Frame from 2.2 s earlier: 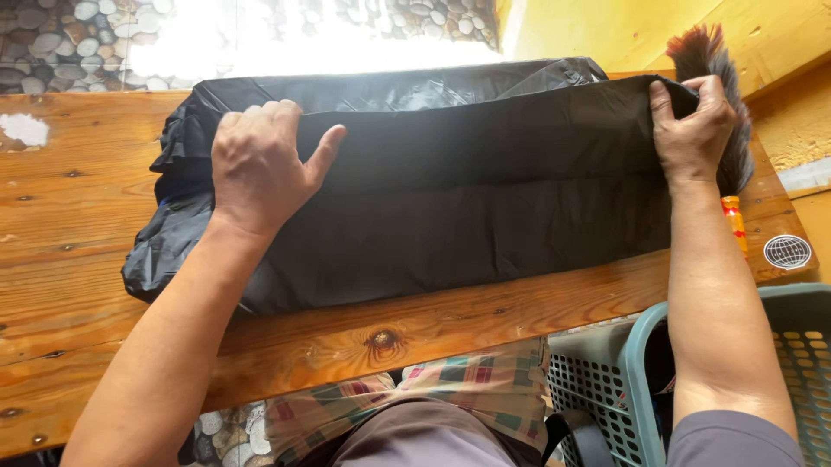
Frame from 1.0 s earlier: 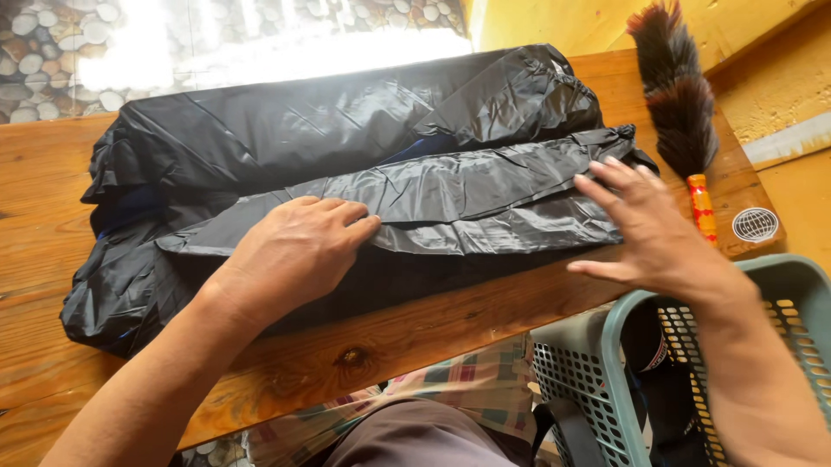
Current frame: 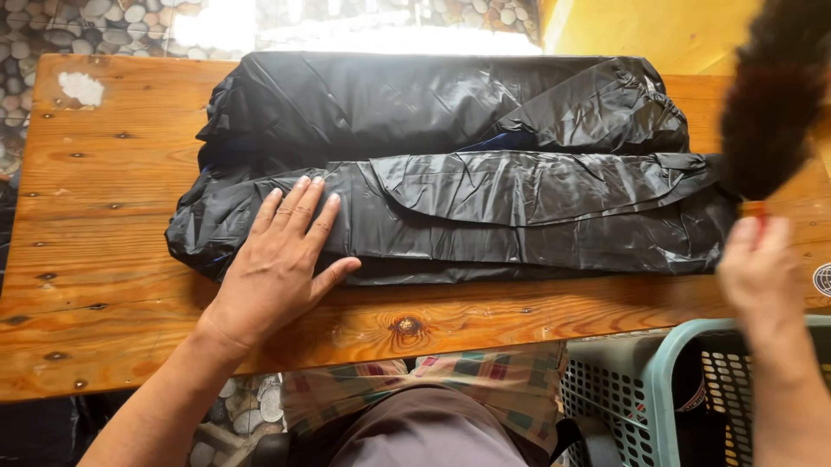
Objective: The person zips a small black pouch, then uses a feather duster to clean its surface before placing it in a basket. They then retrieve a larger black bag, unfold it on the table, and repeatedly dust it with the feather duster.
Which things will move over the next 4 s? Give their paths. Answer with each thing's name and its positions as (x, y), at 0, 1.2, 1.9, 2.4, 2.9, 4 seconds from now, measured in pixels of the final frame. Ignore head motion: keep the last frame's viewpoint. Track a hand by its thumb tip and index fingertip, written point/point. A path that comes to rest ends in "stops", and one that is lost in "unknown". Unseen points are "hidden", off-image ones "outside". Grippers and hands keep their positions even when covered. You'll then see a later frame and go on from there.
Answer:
large black fabric bag: (448, 169) (448, 169) (445, 223) (413, 281) (332, 276) (448, 221)
feather duster with orange handle: (769, 136) (763, 166) (739, 201) stops
left hand: (358, 262)/(334, 198) (273, 134)/(196, 78) (250, 197)/(250, 197) (345, 385)/(345, 369) (567, 419)/(544, 374) (217, 185)/(202, 149)
right hand: (752, 221)/(757, 233) (736, 211)/(736, 235) (599, 231)/(611, 239) (523, 135)/(526, 110) (370, 140)/(381, 85) (517, 232)/(508, 200)

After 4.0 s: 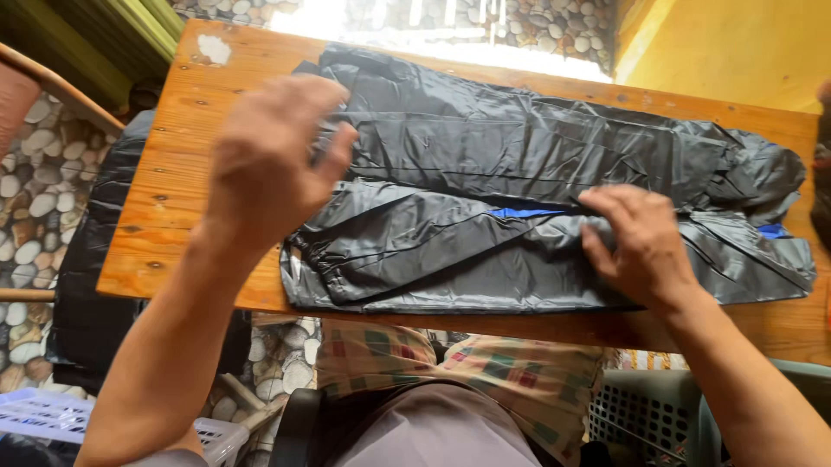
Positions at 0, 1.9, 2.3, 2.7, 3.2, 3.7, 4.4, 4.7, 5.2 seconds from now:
large black fabric bag: (532, 195) (554, 201) (511, 202) (548, 195) (545, 189) (546, 187) (553, 194) stops
feather duster with orange handle: (823, 195) outside (709, 209) (523, 295) (697, 328) (587, 388) (492, 215) (577, 234) (535, 222)
left hand: (338, 131)/(334, 98) (482, 64)/(482, 66) (491, 66)/(491, 66) (490, 72)/(486, 74) (468, 112)/(475, 117) (439, 179)/(485, 160) (367, 208)/(333, 134) (357, 198)/(335, 144) (334, 214)/(335, 151)
right hand: (582, 235)/(579, 201) outside (821, 327)/(814, 330) (566, 356)/(556, 304) (700, 412)/(696, 429) outside (472, 311)/(479, 257) (565, 338)/(560, 290) (474, 361)/(464, 302)

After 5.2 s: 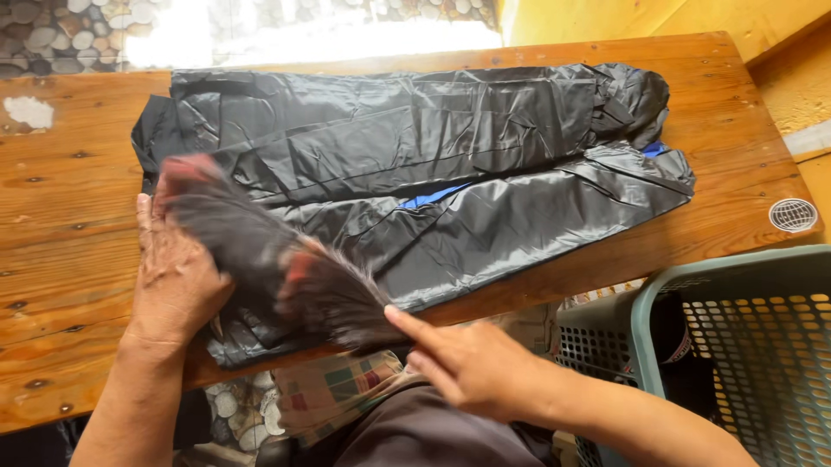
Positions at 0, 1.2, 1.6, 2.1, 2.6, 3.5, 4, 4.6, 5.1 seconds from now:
large black fabric bag: (409, 188) (409, 188) (404, 188) (411, 151) (422, 137) (404, 144) (414, 149) (410, 150) (395, 155)
feather duster with orange handle: (318, 285) (703, 98) stops
left hand: (229, 256)/(205, 190) (260, 373)/(255, 310) (272, 387)/(247, 306) (195, 225)/(187, 221) (213, 128)/(161, 146) (226, 126)/(193, 85) (299, 119)/(270, 118) (392, 120)/(356, 103) (282, 107)/(243, 80)
right hand: (413, 363)/(387, 308) (629, 215)/(623, 180) (630, 201)/(600, 185) (629, 130)/(636, 123) (636, 117)/(646, 112) (609, 109)/(629, 112) (528, 102)/(535, 81) (523, 96)/(547, 90) (614, 52)/(614, 52)

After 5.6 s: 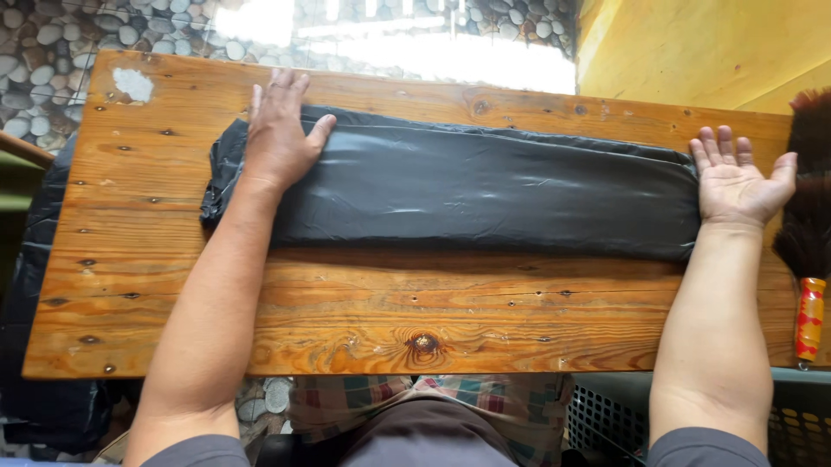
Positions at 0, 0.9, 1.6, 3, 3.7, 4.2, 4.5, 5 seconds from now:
feather duster with orange handle: (810, 223) (810, 223) (829, 230) (805, 223) (806, 212) stops
left hand: (332, 119)/(307, 79) (327, 117)/(312, 83) (328, 118)/(317, 90) (299, 84)/(296, 74) (336, 121)/(314, 110) (562, 202)/(553, 154) (424, 159)/(400, 111) (329, 154)/(296, 107)
right hand: (793, 153)/(746, 136) (657, 169)/(663, 145) (804, 278)/(825, 289) (784, 278)/(802, 251) (658, 166)/(662, 146) (654, 167)/(661, 146) (654, 167)/(660, 147) (696, 161)/(698, 140)

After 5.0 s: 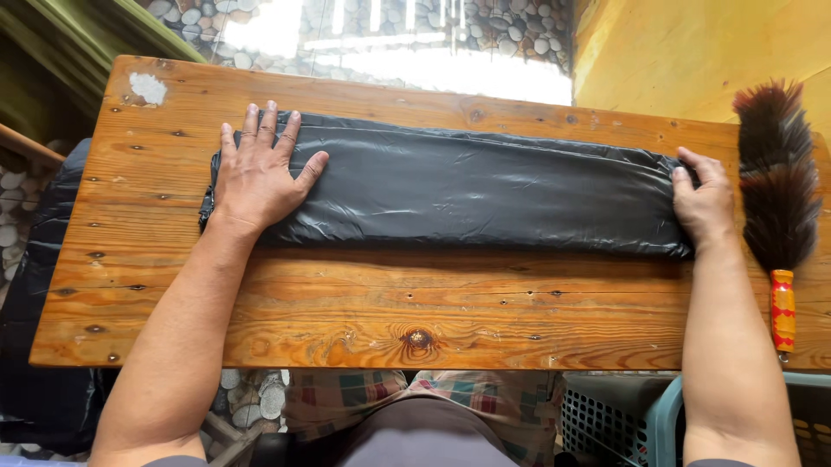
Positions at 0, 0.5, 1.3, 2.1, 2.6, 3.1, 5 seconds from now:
large black fabric bag: (454, 188) (454, 188) (454, 188) (454, 188) (454, 188) (454, 188) (472, 199)
feather duster with orange handle: (780, 214) (776, 216) (592, 230) (798, 205) (798, 205) (798, 205) hidden
left hand: (326, 157)/(296, 113) (301, 136)/(286, 111) (303, 144)/(279, 111) (532, 205)/(523, 160) (500, 203)/(491, 157) (317, 168)/(289, 123) (211, 141)/(184, 126)
right hand: (679, 169)/(681, 150) (765, 266)/(787, 287) (610, 311)/(613, 268) (543, 204)/(547, 163) (624, 195)/(636, 164) (640, 187)/(640, 163) unknown

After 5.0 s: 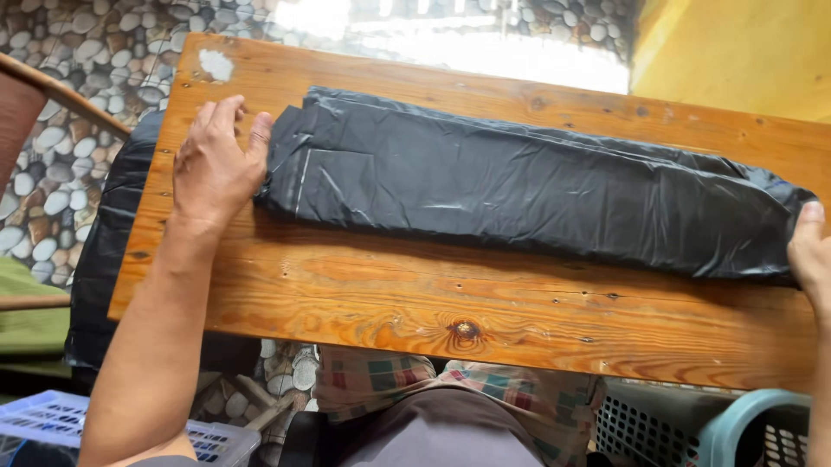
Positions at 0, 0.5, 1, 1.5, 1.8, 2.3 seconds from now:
large black fabric bag: (526, 191) (532, 198) (525, 193) (537, 189) (532, 195) (544, 196)
left hand: (270, 120)/(245, 104) (279, 184)/(229, 179) (251, 194)/(225, 187) (312, 195)/(259, 167) (336, 183)/(289, 162) (357, 199)/(313, 156)

